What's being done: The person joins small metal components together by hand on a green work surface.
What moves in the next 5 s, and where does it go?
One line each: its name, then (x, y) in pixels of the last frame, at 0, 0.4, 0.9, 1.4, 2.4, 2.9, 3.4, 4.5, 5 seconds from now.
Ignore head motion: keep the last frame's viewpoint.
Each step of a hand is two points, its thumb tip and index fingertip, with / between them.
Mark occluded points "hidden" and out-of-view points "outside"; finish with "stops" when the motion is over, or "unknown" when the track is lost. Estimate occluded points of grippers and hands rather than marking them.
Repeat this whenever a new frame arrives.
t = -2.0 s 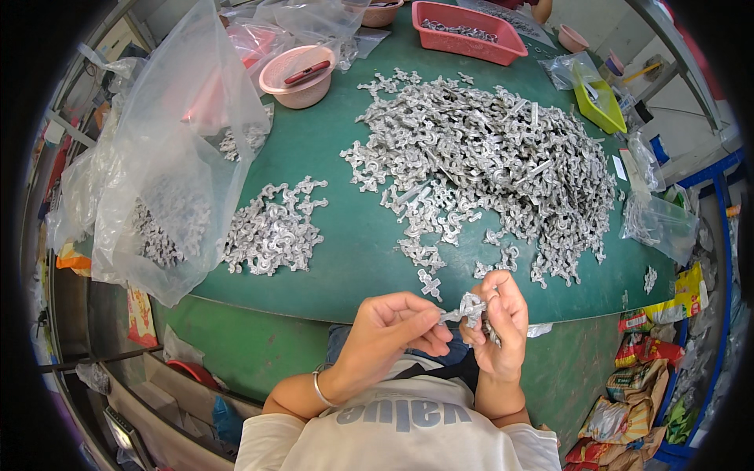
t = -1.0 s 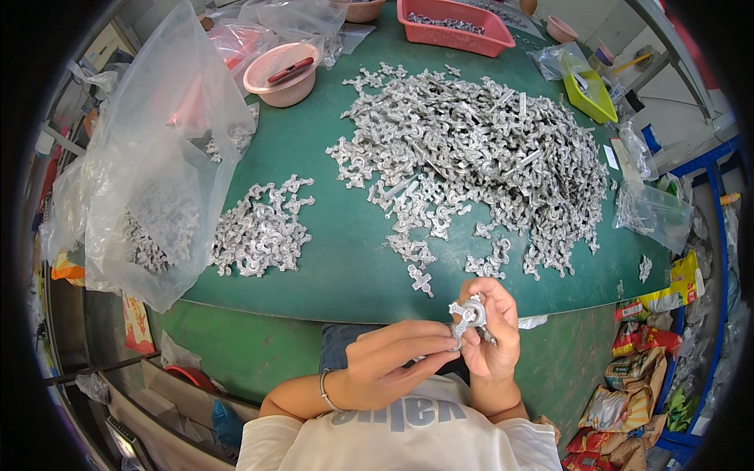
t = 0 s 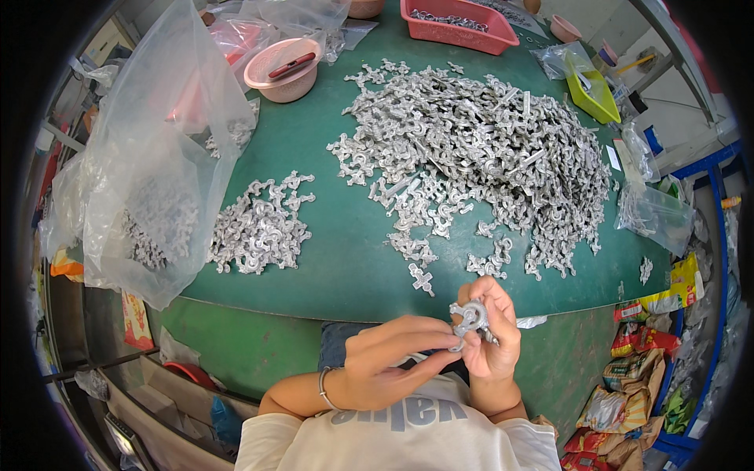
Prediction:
gray metal cross-shaped piece: (469, 318) (468, 319) (428, 286) hidden hidden hidden hidden hidden hidden
gray metal cross-shaped piece: (418, 251) (418, 251) (418, 251) (418, 251) (433, 291) (439, 306) stops
small bunch of metal parts: (490, 337) (486, 326) (481, 314) (472, 318) (454, 325) (458, 337) (458, 339) stops
left hand: (448, 354)/(454, 337) (448, 356)/(454, 339) (408, 319)/(410, 310) (313, 263)/(309, 247) (412, 299)/(416, 283) (417, 312)/(422, 298) (421, 316)/(424, 303) (418, 307)/(422, 302) (415, 304)/(423, 302)

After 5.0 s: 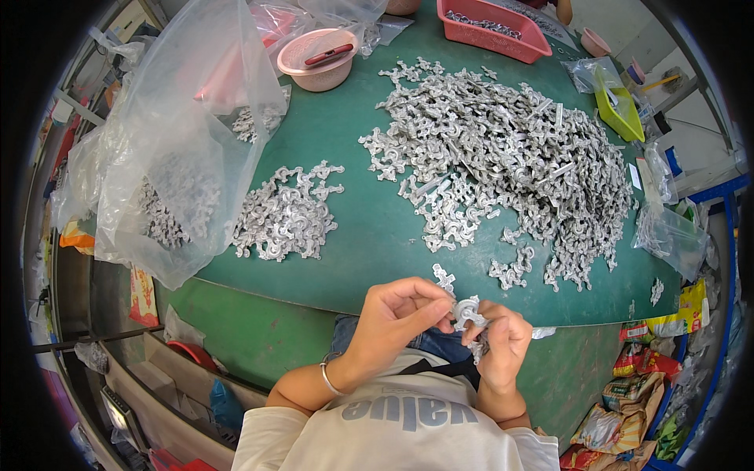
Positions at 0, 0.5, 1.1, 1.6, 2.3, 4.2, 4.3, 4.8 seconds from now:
gray metal cross-shaped piece: hidden hidden (475, 235) (456, 289) (443, 287) hidden hidden hidden
gray metal cross-shaped piece: hidden hidden hidden (469, 252) (469, 252) (460, 308) (460, 308) (468, 318)
small bunch of metal parts: (478, 347) hidden hidden (479, 325) (481, 323) (499, 317) (498, 315) (488, 334)
left hand: (441, 304)/(449, 303) (294, 224)/(288, 214) (388, 259)/(390, 244) (444, 302)/(449, 276) (420, 286)/(425, 286) (436, 316)/(436, 298) (440, 322)/(438, 299) (447, 338)/(441, 315)
right hand: (502, 316)/(471, 334) (463, 250)/(476, 235) (488, 242)/(491, 239) (479, 288)/(471, 284) (479, 291)/(473, 290) (468, 313)/(477, 294) (468, 315)/(475, 296) (479, 321)/(478, 301)

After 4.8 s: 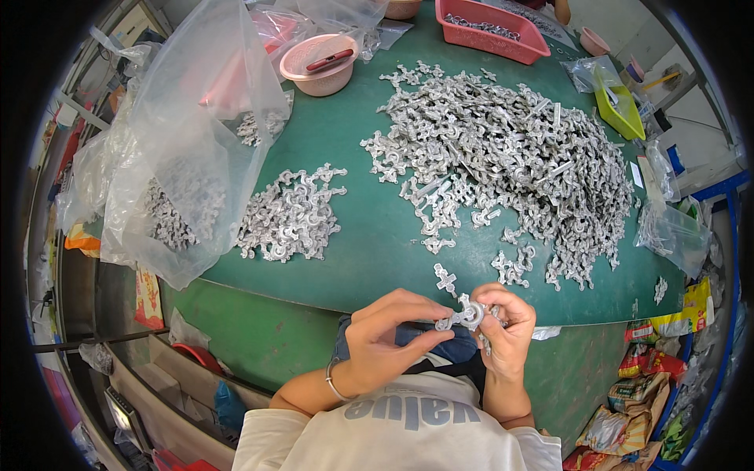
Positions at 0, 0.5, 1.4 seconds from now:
gray metal cross-shaped piece: (467, 314) (482, 328) (486, 325)
small bunch of metal parts: (488, 331) (495, 349) (498, 347)
left hand: (447, 335)/(440, 312) (467, 364)/(468, 348) (465, 361)/(469, 351)
right hand: (478, 318)/(477, 298) (501, 326)/(479, 303) (501, 323)/(485, 301)

